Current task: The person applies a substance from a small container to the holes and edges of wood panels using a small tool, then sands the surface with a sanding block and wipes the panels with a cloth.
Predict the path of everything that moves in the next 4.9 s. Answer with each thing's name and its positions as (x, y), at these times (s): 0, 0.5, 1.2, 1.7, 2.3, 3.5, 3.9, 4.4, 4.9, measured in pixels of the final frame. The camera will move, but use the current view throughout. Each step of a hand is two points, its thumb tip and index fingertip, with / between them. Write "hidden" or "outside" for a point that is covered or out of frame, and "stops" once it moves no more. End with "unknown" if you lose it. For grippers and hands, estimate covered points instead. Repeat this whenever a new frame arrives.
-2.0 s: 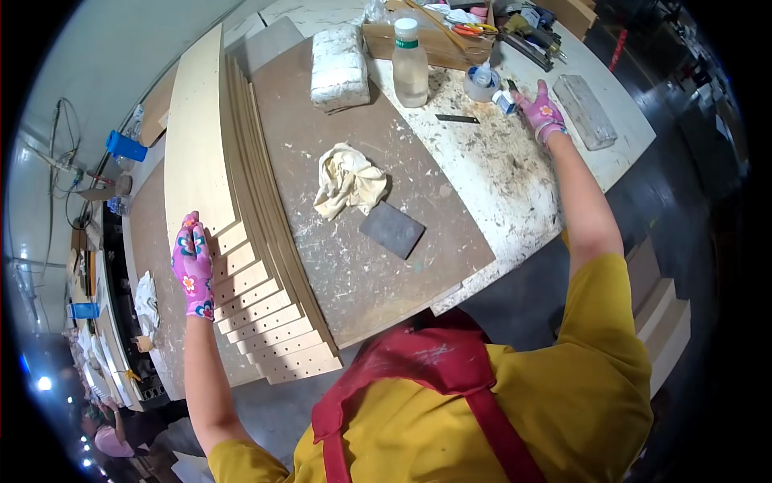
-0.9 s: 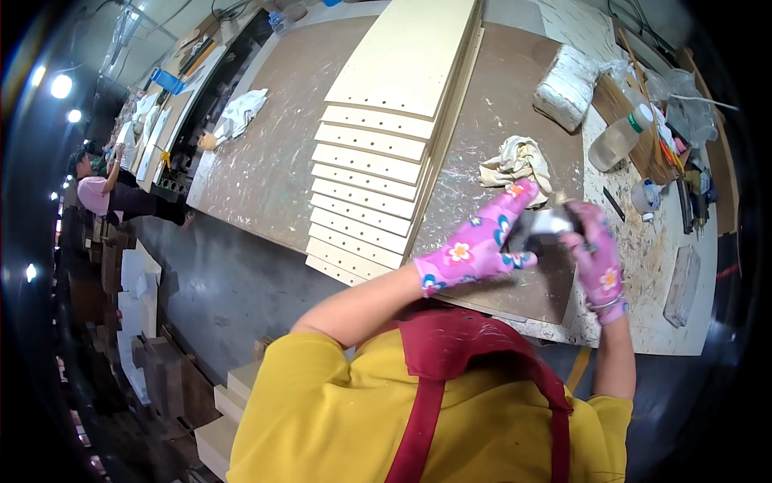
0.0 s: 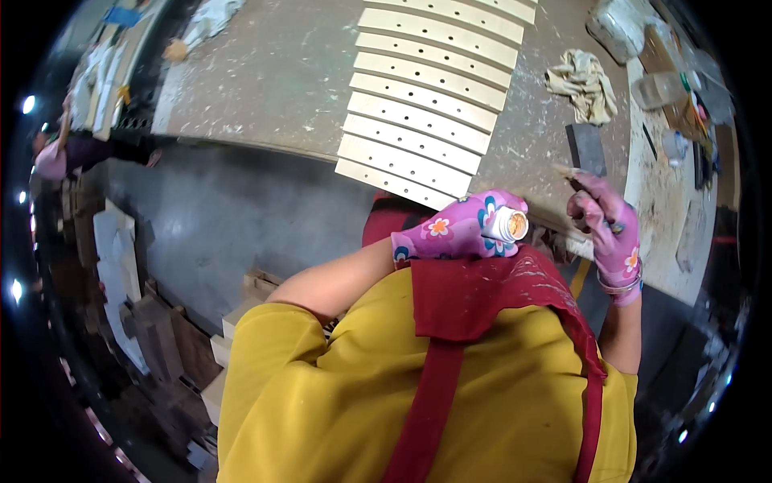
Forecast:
small white putty jar: (508, 225) (415, 236) (400, 212) (398, 215) (405, 210) (406, 194) (400, 179) (394, 163) (393, 164)
narrow metal putty knife: (577, 185) (513, 234) (396, 222) (395, 221) (413, 228) (431, 230) (472, 232) (461, 220) (465, 223)
left hand: (507, 257)/(519, 217) (408, 261)/(432, 227) (398, 231)/(425, 192) (388, 241)/(421, 206) (397, 224)/(428, 195) (406, 217)/(430, 176) (406, 204)/(424, 159) (403, 187)/(417, 142) (402, 188)/(416, 143)
right hand: (583, 200)/(575, 183) (523, 256)/(524, 244) (416, 254)/(417, 245) (408, 229)/(417, 234) (429, 240)/(424, 249) (442, 246)/(435, 239) (479, 248)/(464, 236) (460, 235)/(474, 219) (465, 237)/(481, 223)

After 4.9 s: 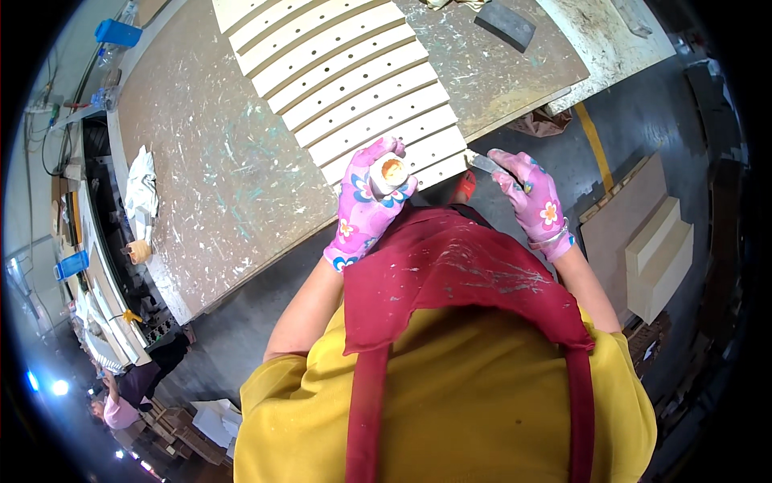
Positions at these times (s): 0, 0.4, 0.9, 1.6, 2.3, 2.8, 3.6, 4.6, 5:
small white putty jar: (390, 174) (388, 172) (295, 107) (334, 94) (332, 96) (331, 94) (329, 96) (244, 65) outside
narrow metal putty knife: (485, 164) (483, 158) (482, 105) (440, 77) (443, 76) (444, 77) (444, 92) (467, 56) outside
left hand: (414, 185)/(391, 142) (414, 182)/(389, 139) (336, 112)/(297, 73) (363, 102)/(331, 61) (364, 102)/(331, 61) (363, 101)/(331, 60) (363, 104)/(328, 64) (279, 67)/(241, 35) outside
right hand: (494, 174)/(494, 153) (493, 171)/(493, 153) (490, 115)/(482, 104) (452, 80)/(451, 68) (460, 80)/(453, 78) (456, 79)/(453, 73) (462, 91)/(456, 88) (484, 58)/(478, 54) outside

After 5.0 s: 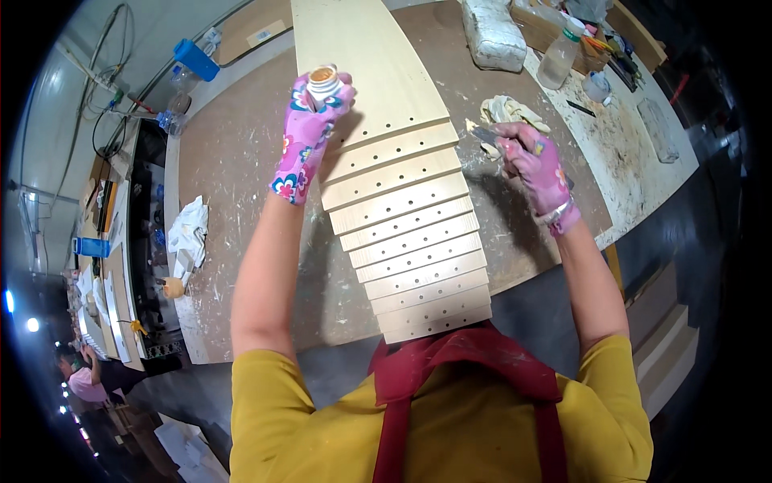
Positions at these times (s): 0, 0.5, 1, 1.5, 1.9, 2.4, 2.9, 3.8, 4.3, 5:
narrow metal putty knife: (484, 134) (476, 124) (465, 124) (444, 183) (442, 191) (451, 193) (430, 202) (501, 203) (493, 197) (508, 190)
left hand: (349, 88)/(330, 71) (350, 92)/(333, 74) (352, 92)/(334, 75) (351, 89)/(333, 74) (352, 89)/(333, 74) (353, 88)/(335, 75) (351, 89)/(332, 74) (353, 86)/(336, 73) (351, 86)/(332, 73) (326, 87)/(317, 71)
right hand: (501, 142)/(494, 135) (489, 126)/(484, 122) (482, 123)/(478, 120) (463, 182)/(458, 172) (457, 190)/(452, 182) (466, 194)/(461, 187) (449, 197)/(442, 194) (518, 213)/(510, 202) (506, 203)/(499, 192) (525, 202)/(517, 188)

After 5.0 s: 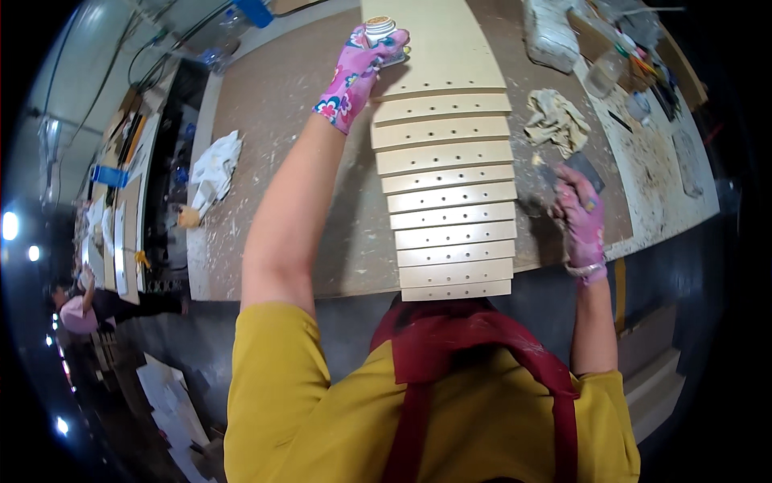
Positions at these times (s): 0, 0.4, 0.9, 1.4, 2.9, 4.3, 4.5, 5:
small white putty jar: (380, 33) (289, 156) (311, 218) (399, 268) (477, 312) (613, 197) (634, 150) (632, 143)
narrow metal putty knife: (546, 173) (564, 201) (542, 246) (547, 289) (505, 317) (645, 184) (650, 143) (647, 136)
left hand: (393, 41)/(384, 27) (308, 162)/(296, 138) (332, 223)/(316, 199) (414, 287)/(412, 246) (475, 335)/(497, 303) (612, 222)/(599, 158) (589, 210)/(569, 155) (403, 200)/(373, 171)
right hand: (560, 187)/(554, 174) (572, 218)/(565, 202) (553, 257)/(550, 249) (559, 298)/(551, 293) (521, 310)/(526, 304) (620, 199)/(620, 181) (633, 149)/(633, 145) (630, 164)/(631, 157)

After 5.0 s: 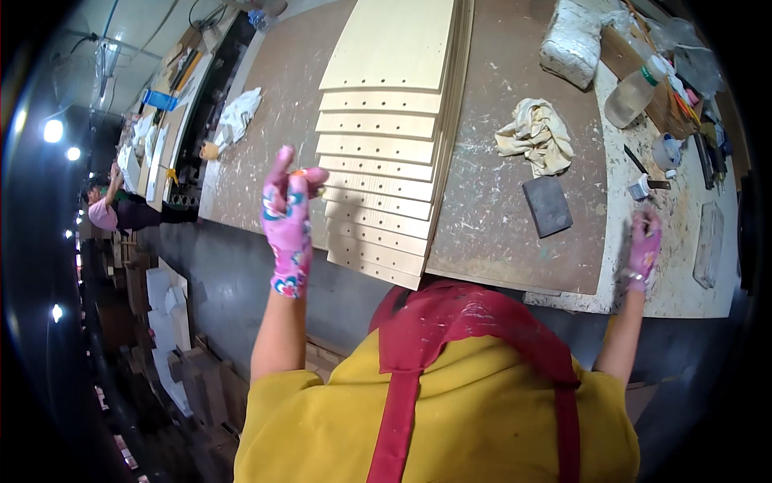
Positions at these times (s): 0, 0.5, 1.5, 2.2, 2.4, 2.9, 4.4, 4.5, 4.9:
dark gray sanding block: (546, 205) (540, 203) (502, 194) (502, 194) (502, 194) (502, 194) hidden hidden hidden
crumpled cream cloth: (536, 136) (536, 136) (519, 110) (518, 109) (504, 127) (443, 169) (448, 175) stops
left hand: (301, 176)/(289, 150) (290, 184)/(293, 166) (395, 59)/(403, 33) (398, 58)/(405, 31) (394, 58)/(401, 30) (391, 55)/(401, 31) (238, 160)/(241, 148) (211, 156)/(213, 149) (192, 147)/(192, 139)
right hand: (634, 213)/(642, 207) (542, 215)/(554, 185) (529, 104)/(529, 87) (538, 129)/(541, 113) (496, 139)/(500, 122) (428, 206)/(412, 186) (324, 168)/(342, 147) (297, 171)/(312, 152) (227, 136)/(234, 119)

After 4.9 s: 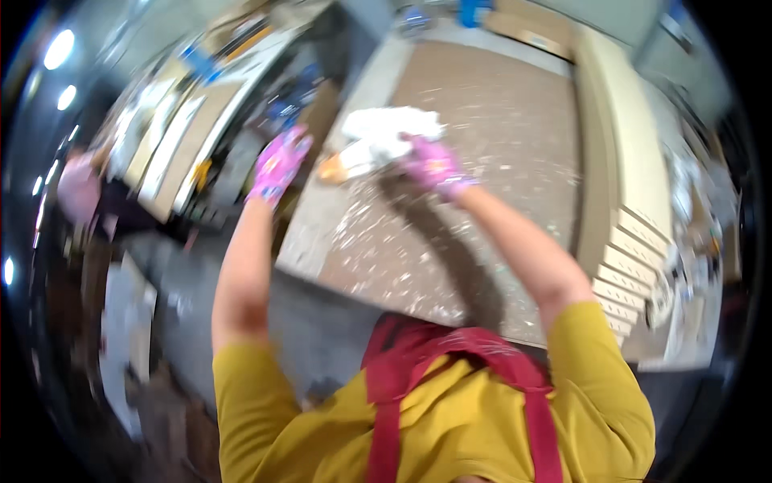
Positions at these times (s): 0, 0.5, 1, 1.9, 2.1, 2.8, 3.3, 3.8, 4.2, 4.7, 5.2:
flat wooden stir stick: hidden (322, 167) (320, 166) (308, 154) (313, 156) (328, 169) (331, 170) (315, 160) hidden hidden hidden
small gray and yellow applicator pad: hidden (374, 152) (393, 161) (332, 155) (347, 156) (348, 171) (380, 181) (421, 199) (459, 229) (600, 382) (593, 379)
left hand: (296, 150)/(291, 136) (318, 151)/(314, 154) (320, 150)/(317, 139) (285, 144)/(293, 146) (282, 151)/(291, 153) (299, 183)/(306, 181) (304, 168)/(300, 162) (295, 154)/(294, 151) (338, 139)/(331, 114) (627, 213)/(641, 197) (637, 208)/(648, 189)
right hand: (388, 164)/(392, 141) (378, 168)/(382, 142) (407, 166)/(405, 164) (349, 171)/(337, 145) (358, 168)/(353, 152) (366, 176)/(351, 170) (403, 185)/(379, 188) (443, 210)/(415, 201) (484, 246)/(450, 225) (589, 391)/(605, 383) (581, 388)/(600, 383)

